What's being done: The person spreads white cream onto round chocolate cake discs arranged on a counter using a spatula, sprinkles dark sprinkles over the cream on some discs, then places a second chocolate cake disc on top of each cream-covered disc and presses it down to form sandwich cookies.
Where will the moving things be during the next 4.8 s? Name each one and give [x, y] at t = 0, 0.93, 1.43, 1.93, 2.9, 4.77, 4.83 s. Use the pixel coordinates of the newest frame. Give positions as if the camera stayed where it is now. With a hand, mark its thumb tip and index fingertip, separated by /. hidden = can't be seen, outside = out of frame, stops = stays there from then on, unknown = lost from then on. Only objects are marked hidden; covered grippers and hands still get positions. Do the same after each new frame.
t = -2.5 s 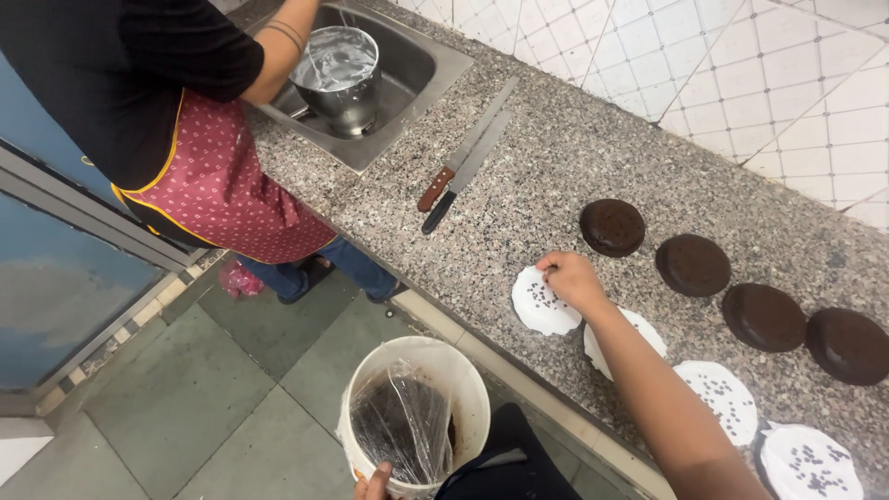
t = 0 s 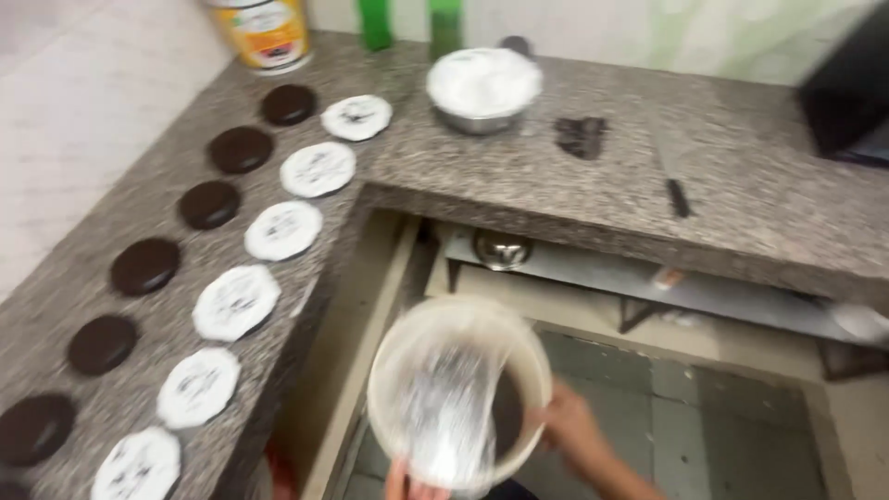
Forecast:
white and yellow bucket with plastic wrap: [458, 393] [616, 178] [585, 109] [446, 81] outside [380, 30] [380, 30]
left hand: [412, 477]/[429, 452] [542, 162]/[545, 176] [524, 136]/[529, 146] [417, 111]/[416, 113] outside/[322, 3] unknown
right hand: [533, 418]/[526, 388] [690, 208]/[681, 206] unknown

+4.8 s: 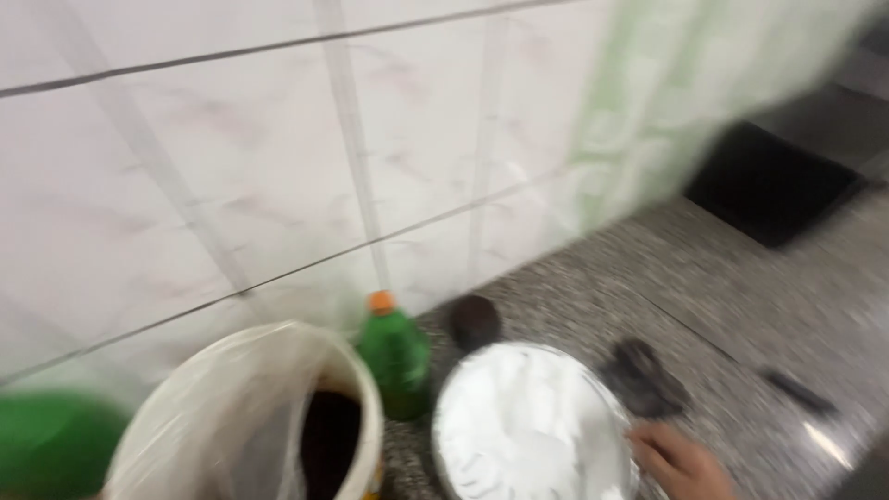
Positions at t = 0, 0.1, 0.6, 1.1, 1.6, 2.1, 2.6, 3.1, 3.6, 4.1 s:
black-handled icing spatula: [771, 375] [771, 375] [771, 375] [734, 333] [783, 357] [769, 359] [796, 350] [756, 334] [693, 347] [696, 341]
dark crumpled cloth: [643, 378] [643, 378] [643, 378] [643, 378] [654, 362] [695, 447] [732, 362] outside [697, 483] [693, 472]
right hand: [639, 441]/[634, 437] [646, 445]/[639, 439] [715, 431]/[713, 416] [778, 410]/[778, 391] [830, 466]/[812, 452] [826, 470]/[805, 454] [834, 456]/[823, 446] [808, 453]/[800, 440] [767, 447]/[746, 428] [775, 451]/[749, 429]

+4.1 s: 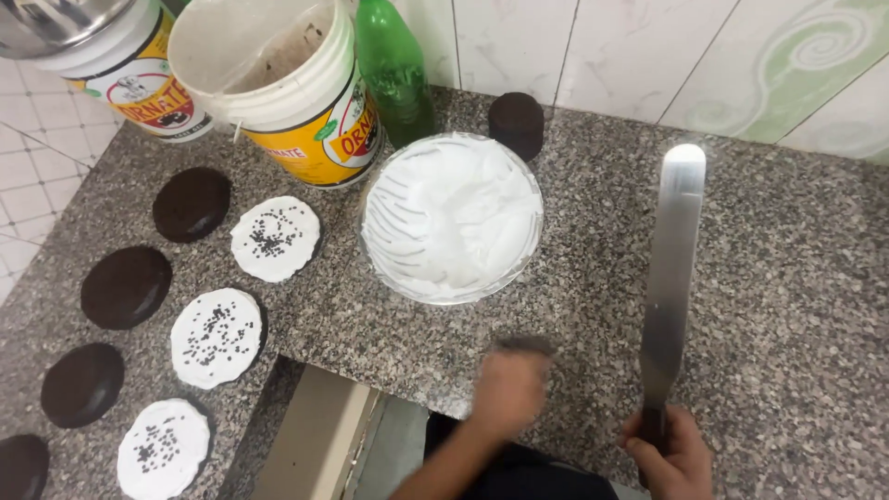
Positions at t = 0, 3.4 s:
right hand: [638, 444]/[643, 415] [201, 190]/[211, 160]

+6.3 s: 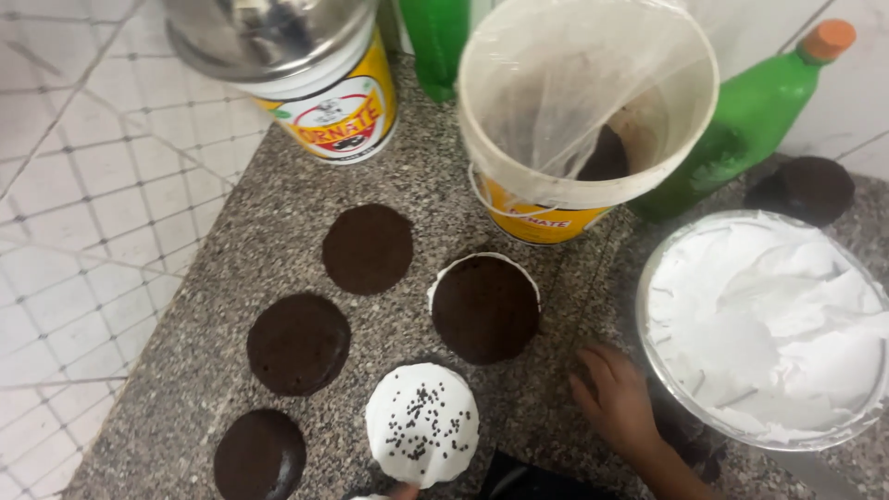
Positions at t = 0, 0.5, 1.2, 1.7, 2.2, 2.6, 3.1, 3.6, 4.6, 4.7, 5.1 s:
chocolate cake disc: [485, 308] [489, 314] [493, 305] [492, 298] [496, 301] [502, 285] [497, 284] [484, 295] stops
left hand: [429, 485]/[420, 454] [524, 319]/[505, 281] [532, 305]/[515, 267] [537, 306]/[526, 273] [543, 304]/[529, 271] [545, 279]/[523, 246] [537, 280]/[516, 247] [524, 292]/[505, 253] [356, 288]/[326, 271] [295, 304]/[254, 302] [276, 326]/[239, 326]
right hand: [574, 381]/[582, 349] [583, 407]/[585, 382] [594, 416]/[584, 385] [593, 407]/[584, 381] [588, 383]/[597, 351] [603, 364]/[611, 337] [595, 356]/[604, 331] [582, 371]/[593, 341] [585, 366]/[596, 342] stops

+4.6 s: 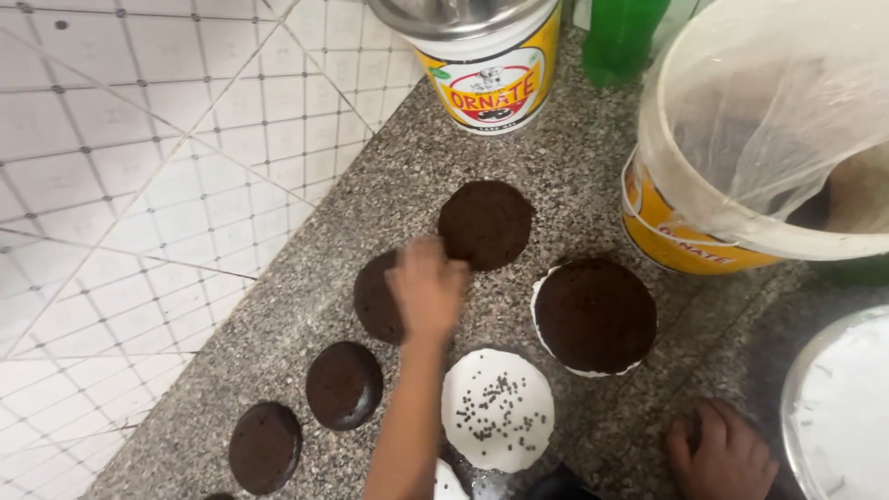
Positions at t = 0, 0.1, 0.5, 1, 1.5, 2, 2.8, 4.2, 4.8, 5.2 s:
chocolate cake disc: [392, 296] [404, 295] [402, 293] [422, 301] [460, 362] [477, 400] [489, 401] [488, 402] [503, 397] [520, 382]
left hand: [462, 270]/[438, 246] [401, 266]/[367, 253] [380, 280]/[349, 270] [409, 325]/[398, 303] [419, 404]/[423, 378] [442, 449]/[453, 437] [529, 418]/[515, 374] [540, 395]/[514, 354] [422, 478]/[383, 446] outside
right hand: [676, 426]/[700, 406] [679, 423]/[702, 406] [678, 423]/[701, 405] [635, 417]/[660, 383] [495, 371]/[486, 348] [524, 428]/[498, 408] [652, 437]/[665, 410] [654, 439]/[666, 413] [521, 450]/[506, 415] [475, 454]/[454, 419]

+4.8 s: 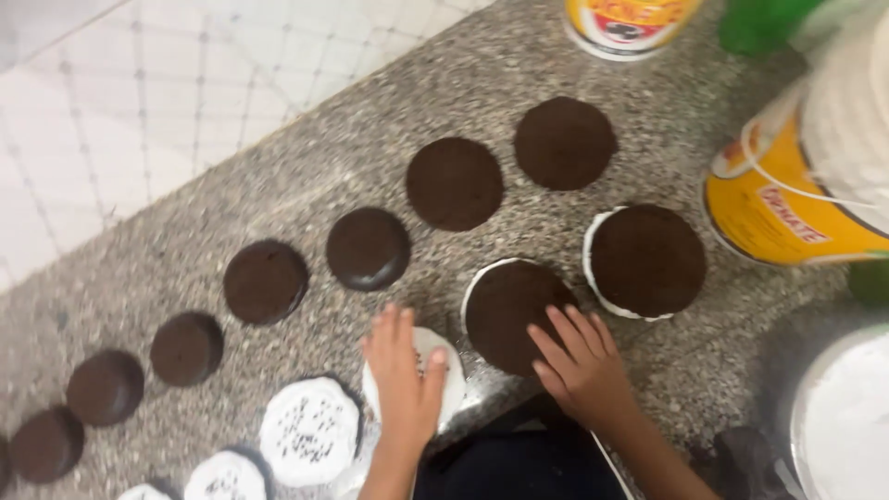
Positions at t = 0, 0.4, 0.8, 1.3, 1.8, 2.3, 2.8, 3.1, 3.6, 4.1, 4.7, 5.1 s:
chocolate cake disc: [520, 317] [537, 309] [535, 308] [548, 316] stops
chocolate cake disc: [368, 249] [368, 249] [368, 249] [368, 249] [380, 256] [382, 259] [373, 324] [398, 385] [420, 391] [442, 375] [445, 363] [447, 360]
left hand: [443, 354]/[410, 314] [274, 481]/[226, 465] [268, 497]/[228, 477] outside outside outside outside outside [418, 415]/[401, 374] [465, 391]/[444, 348] [475, 375]/[462, 337] [476, 375]/[462, 337]
right hand: [543, 360]/[542, 323] [487, 354]/[476, 317] [482, 351]/[471, 315] [432, 325]/[421, 281] [373, 267]/[373, 209] [375, 270]/[369, 215] [394, 327]/[384, 308] [421, 406]/[407, 399] [462, 451]/[451, 427] [636, 386]/[652, 369] [630, 380]/[649, 359] [632, 378]/[649, 358]

